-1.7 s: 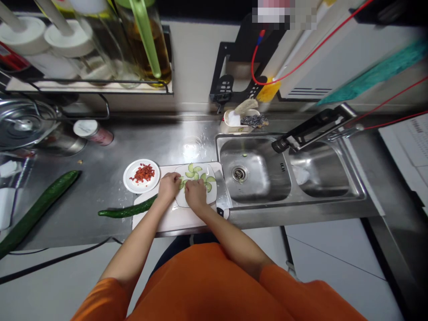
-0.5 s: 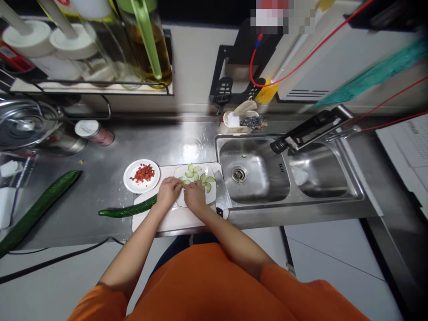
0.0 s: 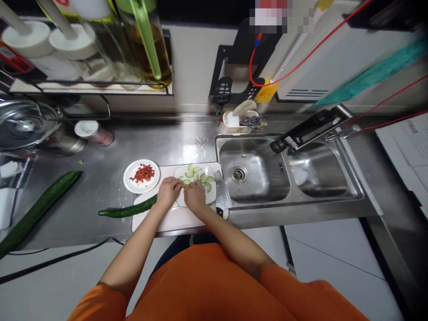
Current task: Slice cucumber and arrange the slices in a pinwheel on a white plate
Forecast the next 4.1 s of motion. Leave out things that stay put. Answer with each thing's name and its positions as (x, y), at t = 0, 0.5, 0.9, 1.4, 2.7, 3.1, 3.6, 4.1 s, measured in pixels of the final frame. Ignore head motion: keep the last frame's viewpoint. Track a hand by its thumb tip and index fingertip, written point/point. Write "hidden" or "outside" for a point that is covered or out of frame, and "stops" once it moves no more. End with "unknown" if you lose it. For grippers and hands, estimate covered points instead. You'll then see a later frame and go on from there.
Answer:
small red chili piece: hidden hidden hidden (141, 183) (182, 185) stops
left hand: (180, 184)/(182, 185) (150, 185)/(150, 185) (146, 183)/(145, 184) (146, 182)/(146, 184) (181, 185)/(181, 188) stops
right hand: (187, 190)/(185, 189) (205, 194)/(203, 194) (207, 202)/(205, 203) (206, 202)/(205, 203) (201, 199)/(200, 200) stops

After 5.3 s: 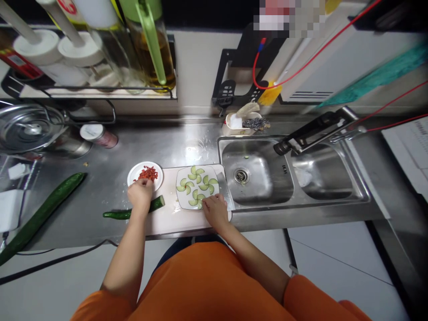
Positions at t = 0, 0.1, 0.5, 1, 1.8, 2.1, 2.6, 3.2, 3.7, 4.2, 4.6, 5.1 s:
small red chili piece: hidden hidden hidden hidden hidden hidden (185, 185) (192, 182) (193, 183) (193, 183) (200, 176) (197, 174)
left hand: (149, 180)/(148, 181) (149, 182)/(148, 183) (150, 185)/(149, 187) (151, 185)/(151, 186) (149, 185)/(148, 187) (152, 182)/(151, 182) (186, 185)/(184, 184) (187, 184)/(185, 181) (191, 182)/(188, 181) (190, 183)/(187, 181) (185, 185)/(182, 183) (185, 187)/(183, 185)
right hand: (204, 202)/(202, 203) (203, 202)/(202, 203) (203, 201)/(201, 202) (204, 203)/(202, 203) (205, 200)/(203, 200) (201, 196)/(199, 196) (188, 187)/(185, 185) (194, 183)/(193, 183) (194, 183)/(192, 184) (196, 183)/(194, 183) (203, 175)/(200, 176) (199, 173)/(196, 175)

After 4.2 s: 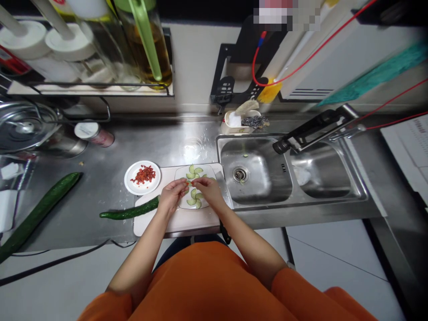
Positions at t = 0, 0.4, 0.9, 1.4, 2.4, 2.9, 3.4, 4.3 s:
small red chili piece: (191, 183) (198, 175) (195, 173) stops
small red chili piece: hidden hidden hidden hidden hidden (194, 187) (193, 189) (210, 186)
left hand: (188, 182)/(185, 180) (183, 184)/(181, 182) (183, 186)/(181, 184) (183, 186)/(181, 183) (185, 185)/(182, 182) (194, 187)/(191, 184) (194, 188)/(191, 187) (192, 191)/(189, 189)
right hand: (194, 183)/(192, 183) (201, 175)/(198, 175) (197, 172)/(194, 174) (197, 173)/(194, 174) (200, 175)/(198, 172) (196, 187)/(194, 186) (196, 190)/(194, 191) (213, 186)/(211, 187)

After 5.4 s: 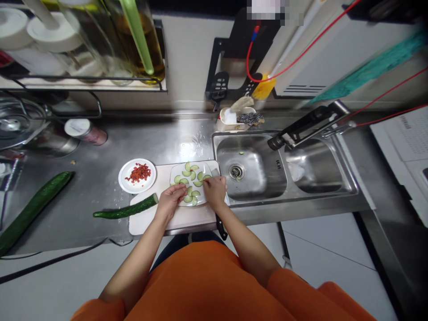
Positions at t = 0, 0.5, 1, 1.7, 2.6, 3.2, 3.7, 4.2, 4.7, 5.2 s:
left hand: (187, 188)/(185, 185) (188, 188)/(185, 186) (187, 189)/(184, 187) (189, 191)/(187, 189) (193, 199)/(189, 199) (187, 199)/(186, 197) (189, 198)/(191, 198) (190, 197)/(192, 197) (190, 197)/(192, 198) (186, 196)/(189, 195)
right hand: (205, 181)/(204, 182) (208, 183)/(206, 184) (206, 179)/(204, 181) (208, 182)/(206, 183) (194, 200)/(193, 200) (195, 195)/(194, 198) stops

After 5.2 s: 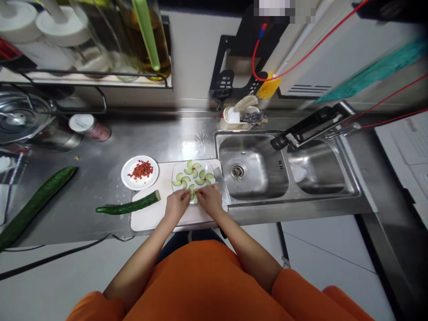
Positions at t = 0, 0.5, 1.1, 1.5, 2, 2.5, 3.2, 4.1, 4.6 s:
left hand: (188, 194)/(191, 193) (191, 195)/(194, 196) (191, 195)/(193, 197) (192, 195)/(193, 199) (191, 195)/(193, 198) (186, 196)/(190, 196) (178, 201)/(174, 197) (182, 200)/(179, 196) (182, 200)/(178, 198)
right hand: (197, 192)/(197, 194) (197, 194)/(196, 197) (197, 194)/(196, 196) (196, 194)/(195, 194) (197, 194)/(195, 194) (201, 192)/(200, 193) (218, 198)/(213, 192) stops

